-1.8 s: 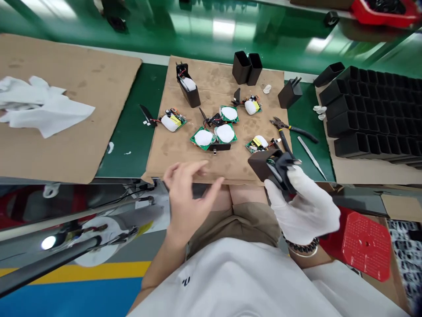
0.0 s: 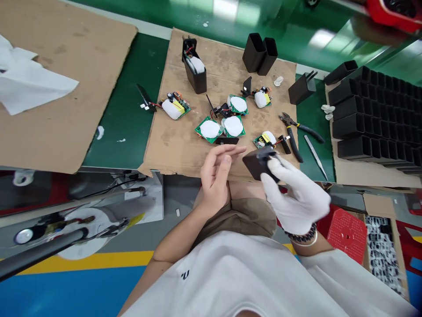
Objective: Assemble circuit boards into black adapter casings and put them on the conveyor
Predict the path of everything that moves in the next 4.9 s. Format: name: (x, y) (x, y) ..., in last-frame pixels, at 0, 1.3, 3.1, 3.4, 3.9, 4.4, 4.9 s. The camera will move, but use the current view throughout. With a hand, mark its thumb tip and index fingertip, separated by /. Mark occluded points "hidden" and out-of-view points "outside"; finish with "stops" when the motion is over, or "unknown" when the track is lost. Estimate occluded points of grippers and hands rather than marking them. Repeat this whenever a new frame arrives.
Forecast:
black adapter casing: (267, 57) (267, 57) (265, 123) (268, 126) (271, 130) (277, 137) (290, 179)
green circuit board with white pad and wired plug cap: (266, 140) (266, 140) (266, 140) (272, 144) (285, 154) (302, 165) (340, 192)
left hand: (228, 155)/(236, 149) (241, 165)/(241, 145) unknown
right hand: (257, 172)/(256, 159) (276, 136)/(254, 139) (283, 124)/(266, 104) (258, 145)/(266, 133) (266, 147)/(267, 144) (316, 169)/(309, 152) (322, 209)/(396, 207)

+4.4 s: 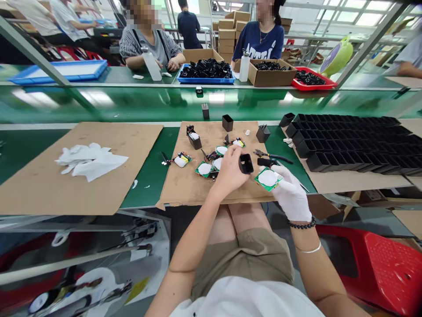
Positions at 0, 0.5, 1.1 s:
black adapter casing: (246, 164) (249, 183) (256, 189)
green circuit board with white pad and wired plug cap: (268, 179) (269, 181) (268, 190)
left hand: (248, 173)/(247, 157) (256, 197)/(255, 169) (264, 205)/(266, 172)
right hand: (274, 178)/(270, 169) (267, 196)/(286, 178) (262, 207)/(287, 191)

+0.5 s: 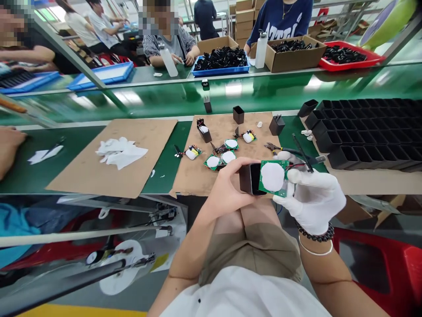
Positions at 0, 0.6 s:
green circuit board with white pad and wired plug cap: (273, 177) (270, 187)
left hand: (261, 193)/(261, 164) (267, 203)/(271, 167)
right hand: (270, 193)/(291, 175) (264, 205)/(287, 190)

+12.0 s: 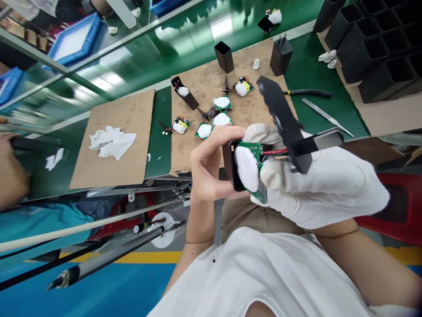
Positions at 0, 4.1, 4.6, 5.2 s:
black adapter casing: (233, 165) (234, 154) (245, 154) (261, 138)
green circuit board with white pad and wired plug cap: hidden hidden (243, 148) (261, 135)
left hand: (245, 193)/(246, 135) (252, 192)/(246, 129) (244, 179)/(261, 144) (277, 155)/(265, 125)

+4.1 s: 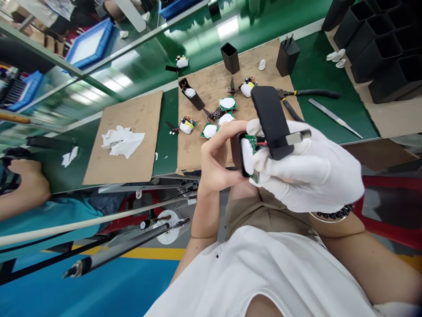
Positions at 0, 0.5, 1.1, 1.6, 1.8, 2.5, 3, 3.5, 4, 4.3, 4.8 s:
black adapter casing: (240, 154) (250, 154) (267, 138) (270, 126) (271, 125) (277, 120) (263, 135) (266, 132) (272, 133) (262, 134) (264, 134)
green circuit board with white pad and wired plug cap: hidden (248, 148) (266, 136) (274, 124) hidden hidden hidden hidden hidden hidden hidden
left hand: (257, 192)/(252, 129) (249, 179)/(266, 145) (282, 155)/(270, 126) (278, 136)/(270, 118) (277, 135)/(270, 117) (262, 146)/(253, 126) (248, 135)/(253, 125) (256, 125)/(267, 123) (243, 130)/(250, 125) (250, 126)/(259, 123) (251, 132)/(264, 126)

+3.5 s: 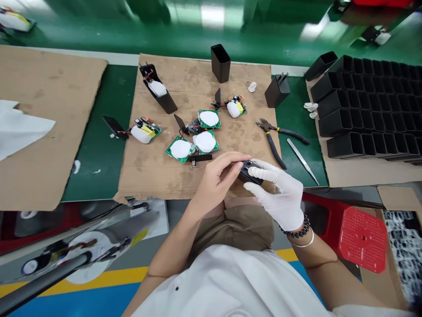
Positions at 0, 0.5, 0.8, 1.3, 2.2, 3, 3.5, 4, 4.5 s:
black adapter casing: (251, 173) (255, 173) (245, 172) (249, 174) (243, 176) (240, 171) (246, 172) (241, 171) (242, 172)
left hand: (242, 163)/(252, 162) (226, 166)/(235, 161) (235, 162)/(244, 159) (234, 169)/(248, 164) (202, 173)/(212, 164) (213, 166)/(221, 159) (239, 166)/(253, 161) (203, 172)/(210, 164) (234, 171)/(242, 163)
right hand: (246, 182)/(245, 171) (250, 180)/(244, 172) (242, 180)/(236, 173) (244, 186)/(246, 167) (243, 183)/(235, 177) (241, 181)/(234, 170) (242, 176)/(234, 169) (243, 182)/(239, 173) (241, 183)/(238, 169)

